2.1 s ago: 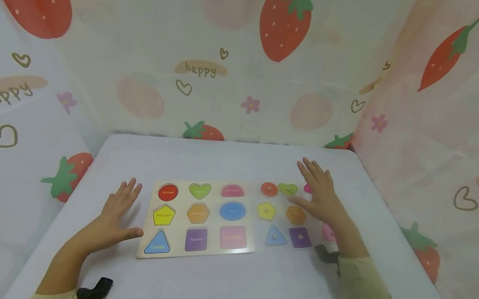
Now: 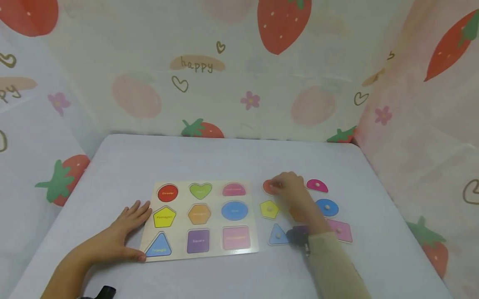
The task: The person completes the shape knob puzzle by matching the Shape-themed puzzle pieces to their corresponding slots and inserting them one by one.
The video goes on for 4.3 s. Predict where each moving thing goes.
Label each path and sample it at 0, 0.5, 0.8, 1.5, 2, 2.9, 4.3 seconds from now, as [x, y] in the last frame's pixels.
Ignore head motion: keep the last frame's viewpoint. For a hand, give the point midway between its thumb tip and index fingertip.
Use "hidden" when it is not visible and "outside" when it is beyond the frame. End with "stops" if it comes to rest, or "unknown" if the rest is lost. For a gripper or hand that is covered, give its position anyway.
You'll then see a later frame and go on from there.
red circle puzzle piece: [272, 187] [271, 181] [260, 174] [200, 177] [178, 183] [171, 191] [166, 193]
right hand: [264, 184] [265, 178] [255, 172] [200, 175] [180, 179] [174, 186] [169, 186]

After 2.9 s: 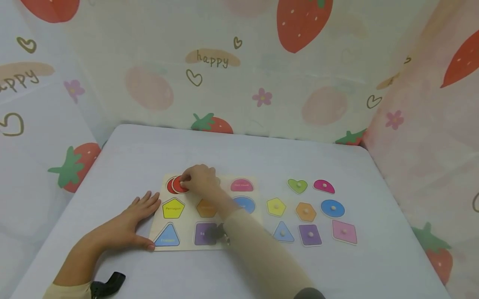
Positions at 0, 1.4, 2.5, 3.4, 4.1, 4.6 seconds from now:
right hand: [183, 180] [178, 179] [229, 185] [273, 164] [294, 165] [293, 176]

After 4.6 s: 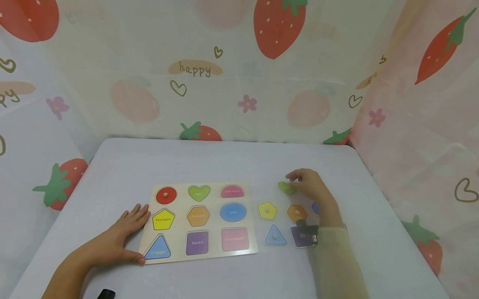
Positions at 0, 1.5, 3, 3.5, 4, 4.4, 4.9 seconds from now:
green heart puzzle piece: [287, 188] [285, 183] [220, 174] [202, 181] [198, 186] [195, 191] [196, 191]
right hand: [282, 179] [281, 180] [221, 173] [205, 178] [200, 182] [197, 186] [198, 187]

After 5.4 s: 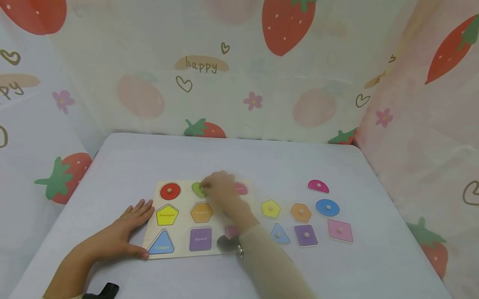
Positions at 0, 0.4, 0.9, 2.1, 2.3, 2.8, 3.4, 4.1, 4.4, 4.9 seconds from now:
right hand: [201, 185] [201, 185] [201, 185] [245, 174] [261, 170] [285, 166] [300, 177] [302, 182] [305, 183] [309, 183]

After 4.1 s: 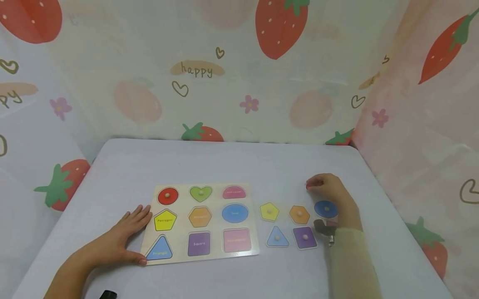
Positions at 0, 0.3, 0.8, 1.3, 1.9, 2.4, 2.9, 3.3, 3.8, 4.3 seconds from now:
magenta semicircle puzzle piece: [315, 185] [315, 186] [315, 186] [309, 177] [287, 171] [259, 171] [238, 177] [233, 180] [233, 189] [233, 191]
right hand: [300, 184] [303, 185] [307, 184] [302, 175] [282, 171] [255, 170] [235, 176] [228, 177] [228, 186] [228, 189]

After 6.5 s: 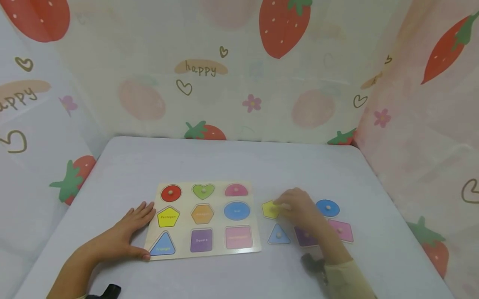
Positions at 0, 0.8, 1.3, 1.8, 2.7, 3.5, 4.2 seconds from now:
yellow pentagon puzzle piece: [271, 209] [271, 210] [270, 210] [266, 205] [224, 186] [176, 201] [167, 214]
right hand: [270, 203] [266, 204] [265, 203] [262, 198] [223, 183] [179, 197] [169, 209]

